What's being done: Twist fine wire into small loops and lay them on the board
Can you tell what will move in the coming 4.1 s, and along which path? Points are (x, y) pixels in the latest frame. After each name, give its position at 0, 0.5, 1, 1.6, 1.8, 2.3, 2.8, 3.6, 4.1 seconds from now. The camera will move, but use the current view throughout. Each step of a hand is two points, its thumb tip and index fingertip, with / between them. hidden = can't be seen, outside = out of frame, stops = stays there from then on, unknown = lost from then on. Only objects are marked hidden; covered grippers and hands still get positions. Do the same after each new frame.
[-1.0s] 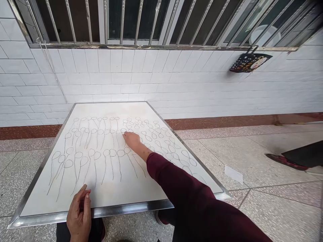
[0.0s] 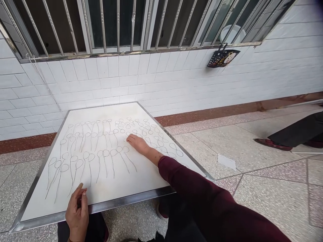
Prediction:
fine wire piece with a loop: (125, 141) (123, 190) (134, 208) (134, 213) (134, 212) (135, 214) (131, 215) (117, 210) (119, 213)
left hand: (84, 194)/(81, 185) (108, 187)/(105, 175) (124, 203)/(116, 184) (130, 208)/(120, 189) (132, 209)/(123, 191) (134, 210)/(124, 191) (118, 204)/(107, 186) (113, 203)/(101, 186) (121, 202)/(107, 185)
right hand: (129, 141)/(127, 143) (135, 197)/(123, 198) (147, 220)/(137, 221) (139, 214)/(135, 210) (138, 211)/(135, 213) (138, 212)/(135, 210) (141, 214)/(144, 211) (132, 223)/(127, 226) (122, 220)/(127, 211)

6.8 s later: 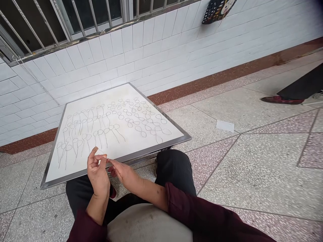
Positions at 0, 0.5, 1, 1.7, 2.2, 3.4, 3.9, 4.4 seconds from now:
fine wire piece with a loop: (107, 160) (103, 162) (115, 160) (119, 164) (121, 163) (122, 159) (124, 157) (123, 160)
left hand: (105, 155)/(96, 148) (98, 154)/(90, 148) (114, 157)/(106, 145) (119, 162)/(114, 150) (122, 163)/(117, 151) (123, 164)/(118, 151) stops
right hand: (114, 169)/(105, 161) (116, 174)/(109, 172) (119, 158)/(115, 157) (120, 154)/(122, 156) (121, 156)/(122, 155) (123, 157)/(125, 159) (126, 154)/(128, 156) (124, 157)/(125, 158)

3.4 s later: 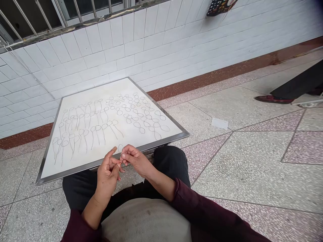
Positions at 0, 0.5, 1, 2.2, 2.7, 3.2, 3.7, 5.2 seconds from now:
fine wire piece with a loop: (121, 156) (123, 154) (122, 157) (123, 158) (123, 157) (125, 153) (126, 151) (126, 150)
left hand: (122, 161)/(116, 148) (121, 163)/(116, 148) (121, 163)/(114, 148) (122, 163)/(115, 149) (122, 164)/(116, 149) (122, 162)/(115, 149) (121, 162)/(117, 150) (124, 166)/(121, 155)

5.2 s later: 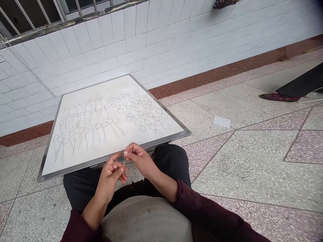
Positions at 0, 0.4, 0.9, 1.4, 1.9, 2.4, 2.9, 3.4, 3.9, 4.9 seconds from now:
left hand: (125, 164)/(122, 153) (122, 166)/(118, 155) (122, 166)/(118, 154) (120, 164)/(116, 153) (122, 163)/(117, 153) (122, 164)/(119, 155) (122, 167)/(120, 156) (122, 165)/(119, 153) (121, 163)/(117, 151) (120, 165)/(115, 151)
right hand: (124, 153)/(127, 153) (125, 151)/(125, 151) (121, 159)/(122, 155) (119, 160)/(120, 155) (120, 158)/(121, 155) (121, 158)/(119, 156) (120, 160)/(121, 158) (119, 158)/(120, 157) (120, 157)/(119, 157) (119, 158)/(119, 160)

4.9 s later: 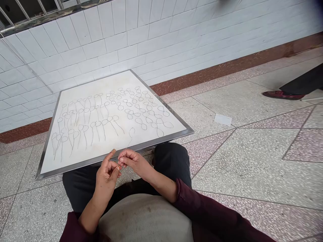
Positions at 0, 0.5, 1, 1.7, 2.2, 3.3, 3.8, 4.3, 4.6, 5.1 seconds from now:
fine wire piece with a loop: (127, 148) (127, 149) (126, 150) (128, 149) (124, 149) (114, 161) (114, 172) (119, 159) stops
left hand: (121, 165)/(115, 150) (119, 164)/(114, 150) (119, 165)/(114, 150) (118, 164)/(113, 150) (113, 158)/(110, 148) (112, 151)/(108, 141) (115, 156)/(119, 152) (118, 160)/(114, 149) (121, 161)/(114, 148) (120, 160)/(118, 151)
right hand: (120, 158)/(119, 159) (119, 158)/(118, 159) (120, 158)/(119, 158) (123, 155)/(122, 156) (118, 166)/(118, 168) (118, 169)/(116, 176) (121, 148)/(118, 144) (122, 148)/(117, 147) (121, 151)/(117, 151) (122, 155)/(117, 155)

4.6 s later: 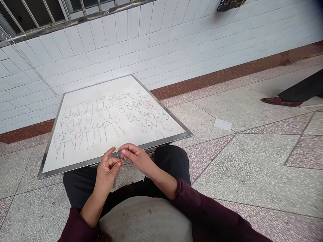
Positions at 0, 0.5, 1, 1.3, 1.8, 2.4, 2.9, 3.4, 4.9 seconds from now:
fine wire piece with a loop: (119, 158) (120, 159) (119, 160) (119, 160) (121, 162) (121, 164) (121, 164) (118, 160) (120, 173)
right hand: (122, 151)/(118, 151) (122, 155)/(118, 154) (122, 157)/(114, 154) (122, 157)/(113, 154) (123, 158)/(114, 155) (123, 161)/(116, 162) (121, 159)/(118, 162) (121, 152)/(119, 156) (119, 154)/(119, 155)

